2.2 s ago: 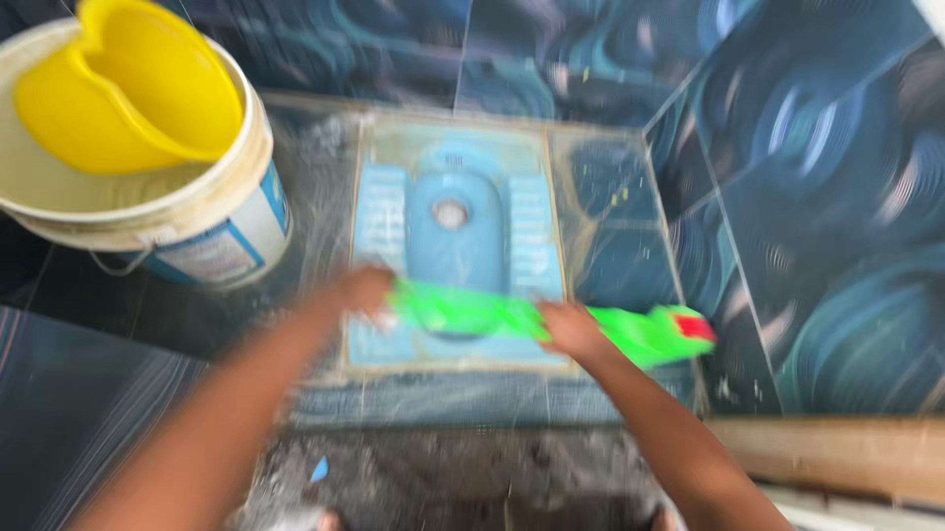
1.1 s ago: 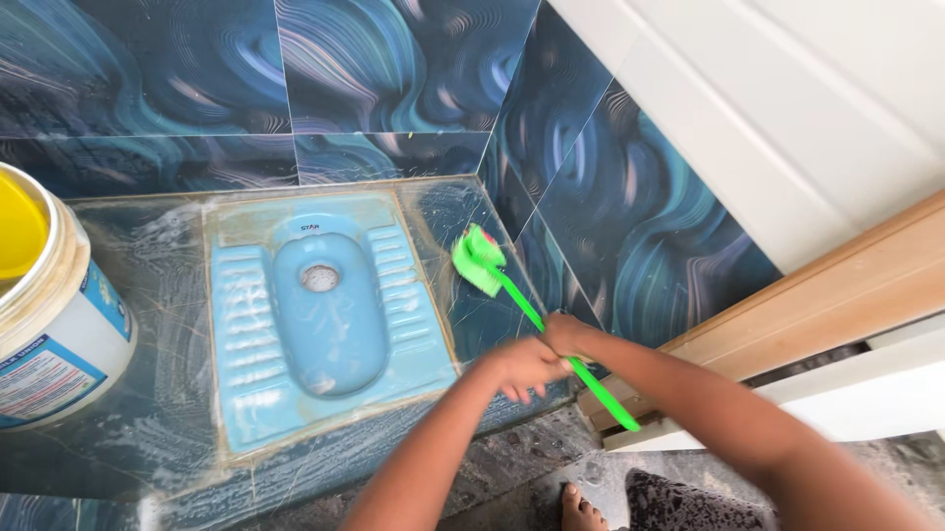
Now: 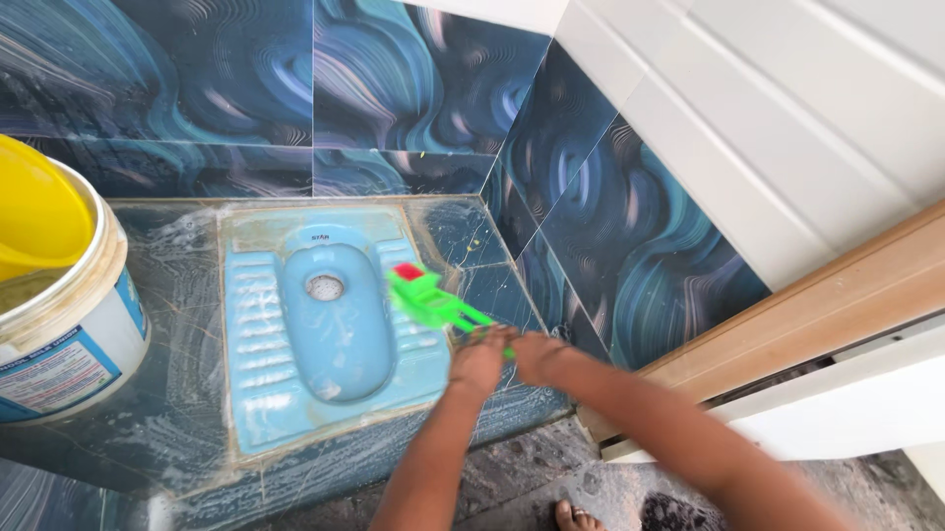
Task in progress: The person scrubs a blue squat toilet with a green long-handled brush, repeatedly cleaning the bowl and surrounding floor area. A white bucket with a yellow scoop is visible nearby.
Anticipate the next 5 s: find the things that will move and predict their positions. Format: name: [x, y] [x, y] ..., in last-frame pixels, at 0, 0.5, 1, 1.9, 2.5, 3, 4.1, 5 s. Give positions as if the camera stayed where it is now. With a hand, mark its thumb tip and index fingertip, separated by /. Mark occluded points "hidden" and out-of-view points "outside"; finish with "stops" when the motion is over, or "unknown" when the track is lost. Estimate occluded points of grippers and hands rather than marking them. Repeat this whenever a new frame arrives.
green long-handled toilet brush: [475, 320] [496, 351] [401, 325] [433, 378] [404, 365] [331, 309] [352, 340] [355, 338]
left hand: [501, 345]/[501, 326] [543, 374]/[536, 356] [425, 350]/[418, 331] [427, 391]/[423, 386] [405, 371]/[397, 370] [348, 329]/[344, 313] [370, 332]/[361, 319] [363, 325]/[352, 301]
right hand: [529, 373]/[518, 338] [583, 390]/[552, 347] [457, 366]/[443, 326] [501, 389]/[499, 386] [443, 396]/[435, 376] [341, 353]/[356, 341] [340, 329]/[348, 324] [320, 303]/[324, 299]

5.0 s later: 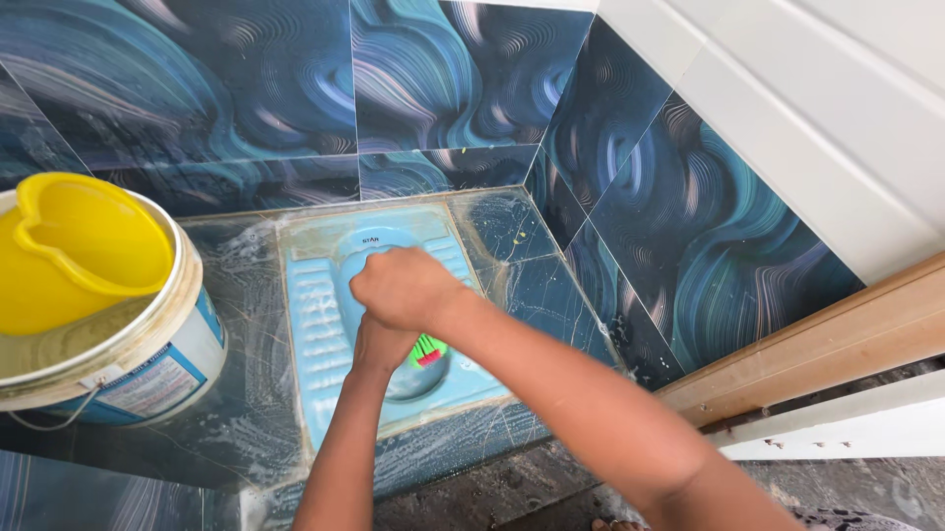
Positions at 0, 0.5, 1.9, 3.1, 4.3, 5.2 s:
green long-handled toilet brush: [416, 339] [419, 346] [409, 313] [376, 292] [367, 291] [399, 336]
left hand: [422, 325]/[410, 302] [416, 315]/[400, 289] [394, 264]/[406, 279] [338, 168]/[350, 206] [329, 170]/[330, 172] [442, 391]/[426, 381]
right hand: [383, 307]/[386, 303] [374, 302]/[378, 300] [337, 212]/[367, 229] [360, 300]/[371, 310] [339, 299]/[343, 302] [400, 343]/[412, 352]

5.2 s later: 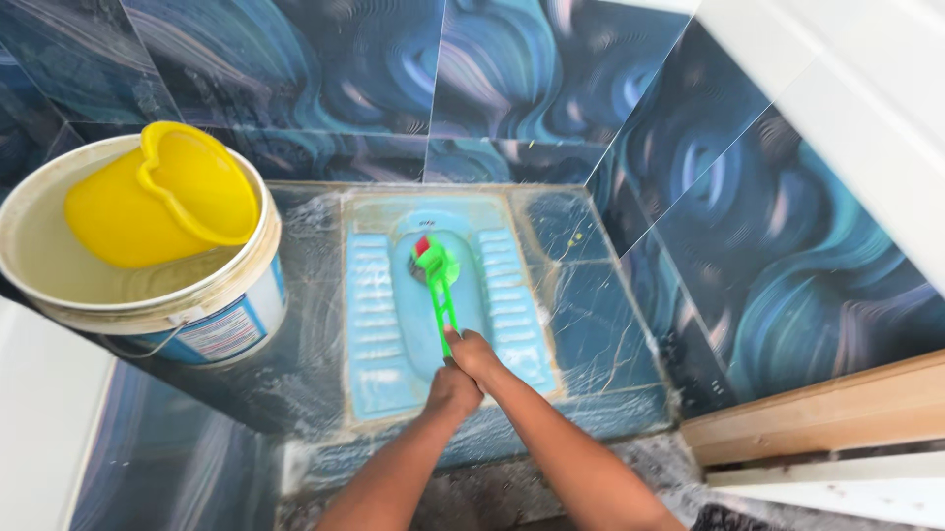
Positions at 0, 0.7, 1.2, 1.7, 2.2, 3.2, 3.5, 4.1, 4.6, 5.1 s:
green long-handled toilet brush: [447, 322] [462, 324] [453, 337] [455, 338] [448, 329] [443, 309] [447, 331] [435, 326] [454, 273] [502, 294]
left hand: [483, 381]/[467, 369] [477, 379]/[480, 333] [464, 372]/[460, 368] [470, 374]/[468, 372] [456, 368]/[454, 359] [448, 356]/[447, 342] [451, 373]/[446, 359] [430, 360]/[434, 354] [459, 306]/[459, 301] [513, 318]/[512, 314]
right hand: [447, 328]/[457, 339] [481, 383]/[494, 368] [473, 391]/[471, 385] [493, 401]/[495, 402] [473, 395]/[475, 397] [448, 372]/[460, 372] [469, 388]/[476, 378] [428, 372]/[438, 350] [454, 306]/[467, 300] [513, 325]/[518, 313]

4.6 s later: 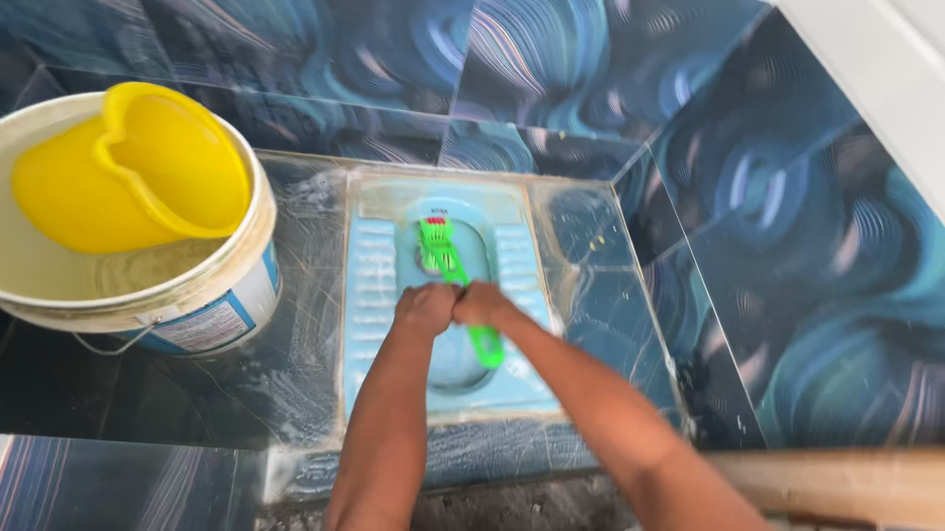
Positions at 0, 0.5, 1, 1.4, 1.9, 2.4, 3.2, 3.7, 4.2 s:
green long-handled toilet brush: [459, 283] [509, 308] [491, 318] [509, 305] [482, 309] [475, 314] [437, 253] [494, 301] [472, 305]
left hand: [462, 318]/[462, 312] [517, 335]/[517, 329] [499, 374]/[498, 372] [502, 327]/[509, 314] [484, 328]/[483, 319] [491, 349]/[488, 344] [459, 302]/[462, 279] [505, 337]/[497, 322] [489, 335]/[479, 314]
right hand: [457, 321]/[471, 314] [519, 347]/[524, 331] [524, 363]/[518, 319] [517, 354]/[520, 345] [483, 357]/[482, 342] [505, 367]/[504, 350] [467, 321]/[478, 303] [507, 361]/[509, 348] [489, 366]/[492, 350]

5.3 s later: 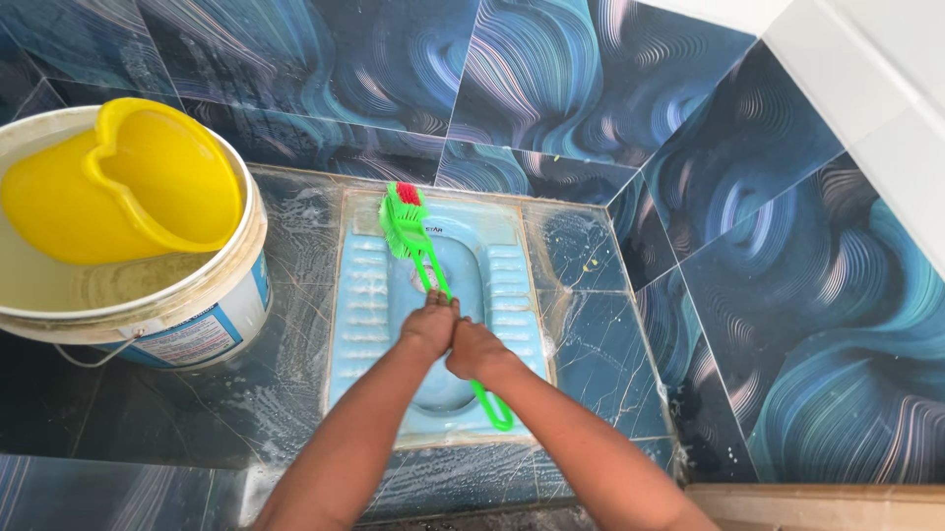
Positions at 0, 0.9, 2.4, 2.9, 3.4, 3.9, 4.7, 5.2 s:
green long-handled toilet brush: [440, 295] [328, 237] [419, 235] [569, 290] [313, 243] [450, 246] [499, 326] [465, 349]
left hand: [451, 323]/[450, 305] [346, 266]/[337, 238] [450, 263]/[432, 239] [555, 312]/[571, 285] [326, 266]/[308, 236] [477, 285]/[472, 257] [505, 365]/[502, 336] [451, 386]/[459, 353]
right hand: [455, 359]/[460, 342] [364, 294]/[364, 252] [479, 277]/[460, 245] [559, 335]/[588, 310] [355, 290]/[338, 246] [504, 303]/[497, 266] [516, 391]/[521, 358] [482, 425]/[488, 378]

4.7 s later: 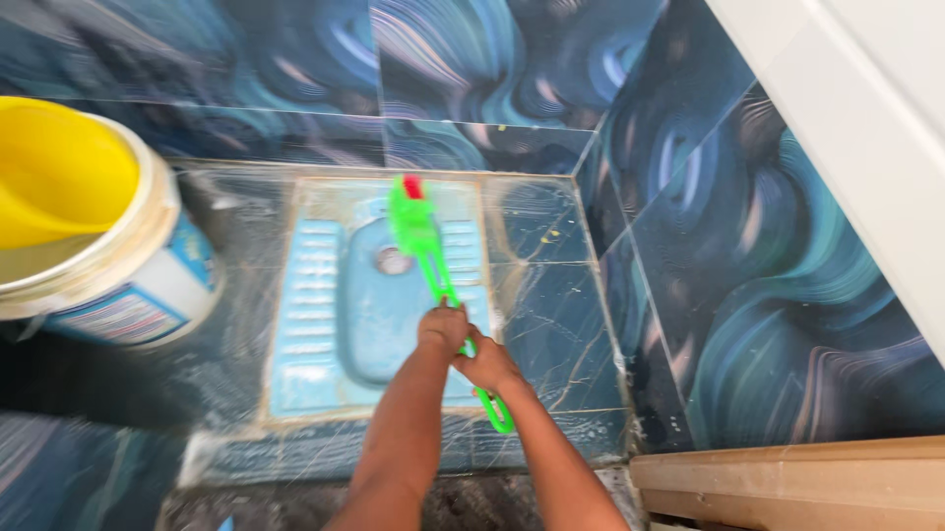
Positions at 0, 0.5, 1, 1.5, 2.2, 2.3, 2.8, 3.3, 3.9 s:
green long-handled toilet brush: [447, 299] [386, 319] [265, 267] [358, 329] [282, 276] [258, 268] [355, 275] [393, 278] [392, 255]
left hand: [463, 339]/[461, 312] [383, 356]/[393, 325] [281, 306]/[280, 271] [393, 373]/[388, 332] [321, 288]/[316, 262] [308, 280]/[300, 252] [389, 292]/[369, 286] [413, 297]/[403, 294] [415, 288]/[419, 278]
right hand: [453, 360]/[466, 329] [381, 386]/[403, 344] [283, 322]/[300, 283] [406, 393]/[402, 337] [257, 320]/[300, 330] [199, 311]/[248, 315] [345, 186]/[347, 228] [370, 230]/[377, 273] [352, 241]/[368, 270]

